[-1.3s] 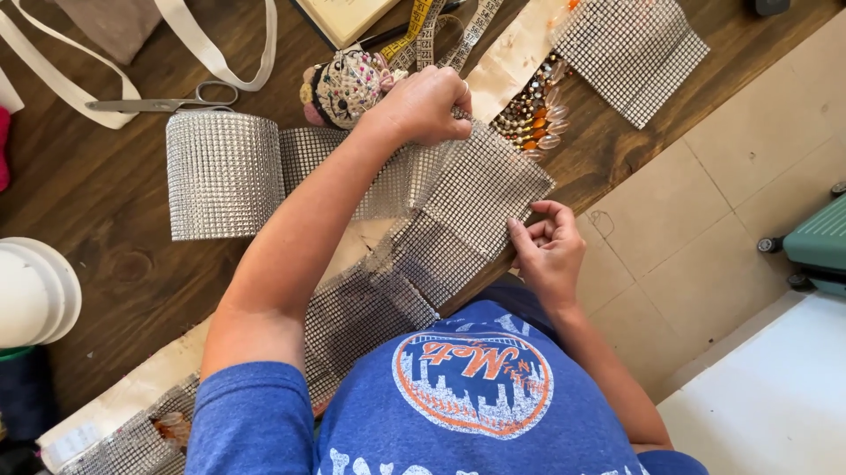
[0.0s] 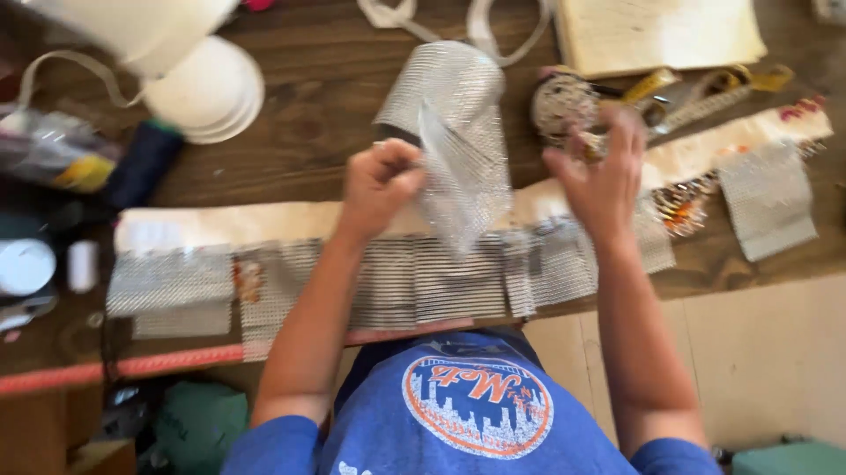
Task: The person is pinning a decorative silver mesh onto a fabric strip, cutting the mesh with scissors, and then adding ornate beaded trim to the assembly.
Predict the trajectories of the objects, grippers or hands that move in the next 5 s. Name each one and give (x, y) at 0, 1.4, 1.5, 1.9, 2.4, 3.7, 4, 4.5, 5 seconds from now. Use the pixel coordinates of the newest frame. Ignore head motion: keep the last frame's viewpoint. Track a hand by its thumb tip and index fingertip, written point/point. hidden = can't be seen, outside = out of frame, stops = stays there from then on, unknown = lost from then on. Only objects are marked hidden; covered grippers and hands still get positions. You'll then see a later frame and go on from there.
metal scissors: (454, 38) (454, 38) (454, 38) (454, 38) hidden (410, 17) outside (662, 231) (632, 245)
roll of silver mesh: (447, 112) (452, 108) (454, 105) (487, 100) (457, 112) (431, 107) (435, 102) (444, 105) (452, 111)
left hand: (420, 174)/(422, 165) (441, 158)/(440, 157) (451, 155)/(449, 154) (484, 149)/(484, 143) (482, 159)/(482, 158) (451, 156)/(448, 161) (449, 154)/(442, 160) (460, 145)/(451, 153) (467, 143)/(456, 152)
right hand: (550, 158)/(600, 116) (529, 200)/(551, 172) (534, 201)/(553, 173) (717, 204)/(723, 201) (715, 220)/(753, 187) (429, 41)/(437, 12) outside (708, 285)/(653, 233) (668, 295)/(632, 276)

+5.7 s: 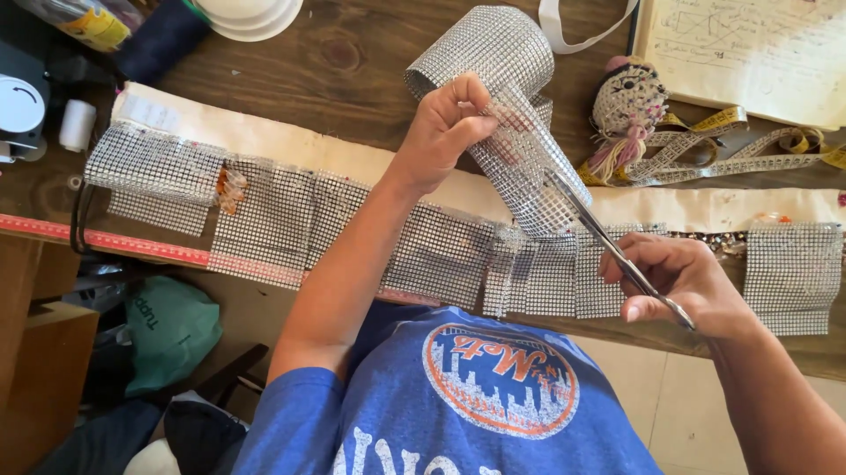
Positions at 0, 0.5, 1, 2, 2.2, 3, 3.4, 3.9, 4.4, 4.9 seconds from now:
metal scissors: (624, 261) (623, 263) (619, 252) (602, 245) (594, 235) (584, 224) (576, 218) (573, 208) (560, 200) (569, 206)
left hand: (493, 119)/(479, 120) (495, 118)/(480, 119) (497, 126)/(486, 124) (510, 138)/(503, 141) (513, 140)/(506, 144) (520, 149)/(513, 152) (520, 153)/(521, 146) (516, 161)/(521, 153) (521, 174)/(526, 162) (524, 171)/(520, 170)
right hand: (630, 317)/(609, 283) (617, 315)/(621, 294) (643, 313)/(617, 292) (618, 311)/(606, 285) (617, 302)/(596, 276) (592, 292)/(584, 265) (559, 278)/(582, 243) (558, 277)/(589, 224) (551, 274)/(581, 222) (559, 277)/(587, 227)

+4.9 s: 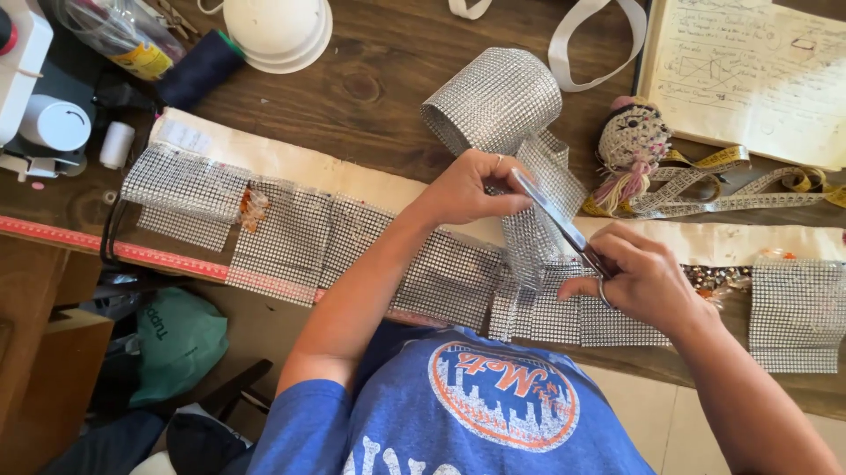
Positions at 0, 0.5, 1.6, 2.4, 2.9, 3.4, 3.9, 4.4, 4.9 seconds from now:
metal scissors: (574, 237) (741, 211) (785, 152) stops
roll of silver mesh: (494, 103) (477, 55) (491, 160) stops
small silver mesh panel: (529, 241) (437, 159) (723, 316) (831, 309) (736, 313) (725, 315) (729, 307) stops
left hand: (531, 203)/(527, 201) (473, 110)/(471, 106) (691, 307)/(689, 268) (686, 365)/(698, 313) (690, 308)/(680, 275) (679, 310)/(671, 281) (689, 313)/(682, 292) (678, 309)/(675, 307) (699, 347)/(733, 313)
right hand: (563, 305)/(591, 258) (688, 254)/(728, 242) (744, 327)/(759, 312) (779, 318)/(785, 318) (750, 307)/(781, 292) (737, 294)/(768, 289) (752, 281)/(769, 286) (749, 280)/(765, 283) (739, 282)/(757, 283)

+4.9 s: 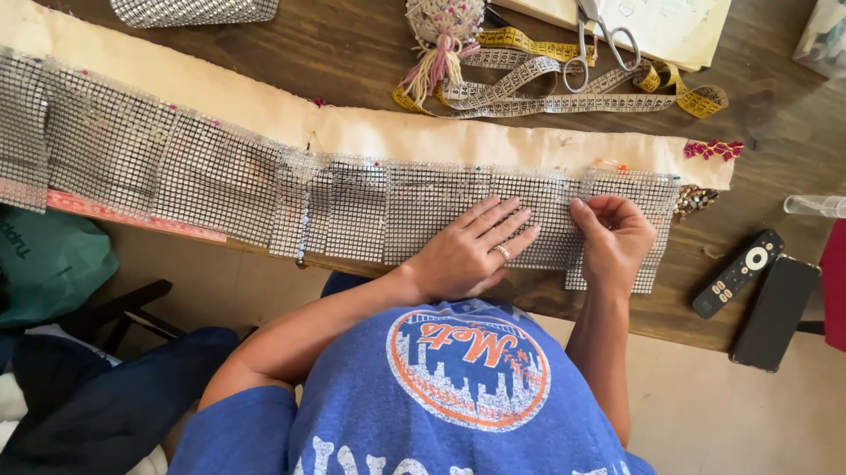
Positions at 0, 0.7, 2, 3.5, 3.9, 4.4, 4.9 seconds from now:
left hand: (511, 267)/(539, 230) (553, 277)/(564, 197) (552, 269)/(563, 193) (494, 149)/(496, 123) (499, 170)/(504, 142) (500, 180)/(511, 148) (491, 181)/(515, 147)
right hand: (567, 198)/(585, 199) (565, 196)/(587, 197) (472, 35)/(481, 17) (527, 178)/(535, 185) (528, 179)/(534, 187) (528, 183)/(533, 192) (524, 183)/(529, 192)

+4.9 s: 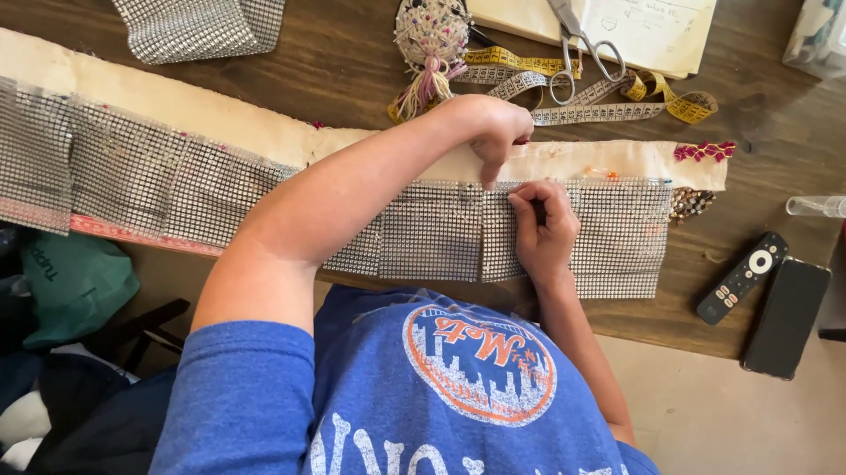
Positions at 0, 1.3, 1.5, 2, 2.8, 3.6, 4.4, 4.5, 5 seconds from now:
left hand: (485, 190)/(508, 156) (478, 190)/(509, 160) (477, 190)/(512, 155) (470, 192)/(516, 151) (474, 192)/(515, 156) (510, 196)/(522, 144) (536, 181)/(539, 168) (536, 180)/(539, 168) (528, 176)/(536, 168)
right hand: (515, 190)/(520, 199) (510, 187)/(518, 189) (509, 188)/(518, 191) (507, 192)/(515, 192) (502, 184)/(518, 159) (562, 47)/(580, 55) (550, 229)/(553, 235) (562, 220)/(564, 225) (554, 199)/(556, 204)

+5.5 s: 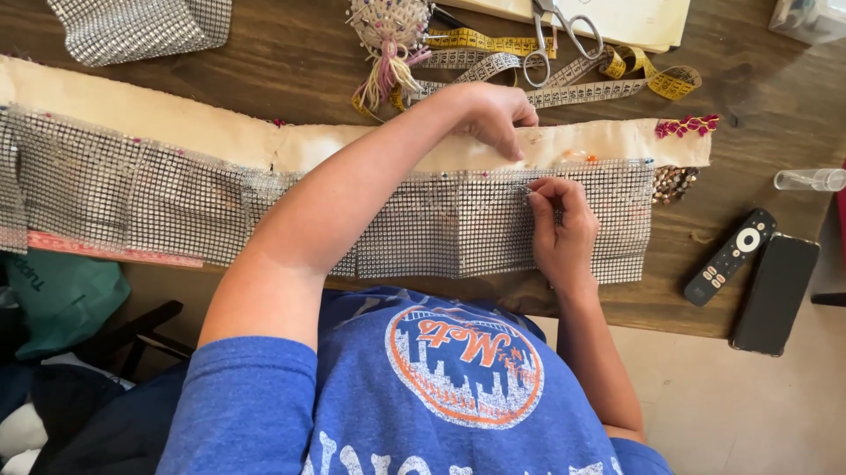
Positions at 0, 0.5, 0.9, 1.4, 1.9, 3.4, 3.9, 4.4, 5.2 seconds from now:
left hand: (516, 161)/(526, 154) (512, 173)/(518, 152) (502, 180)/(525, 146) (501, 184)/(526, 143) (500, 183)/(525, 141) (494, 186)/(536, 154) (494, 181)/(535, 148) (505, 175)/(531, 151) (520, 189)/(535, 135)
right hand: (538, 193)/(541, 196) (535, 196)/(537, 198) (541, 187)/(542, 188) (541, 182)/(541, 185) (543, 180)/(544, 185) (523, 175)/(531, 177) (517, 178)/(526, 178) (514, 121)/(530, 107) (609, 47)/(622, 55)

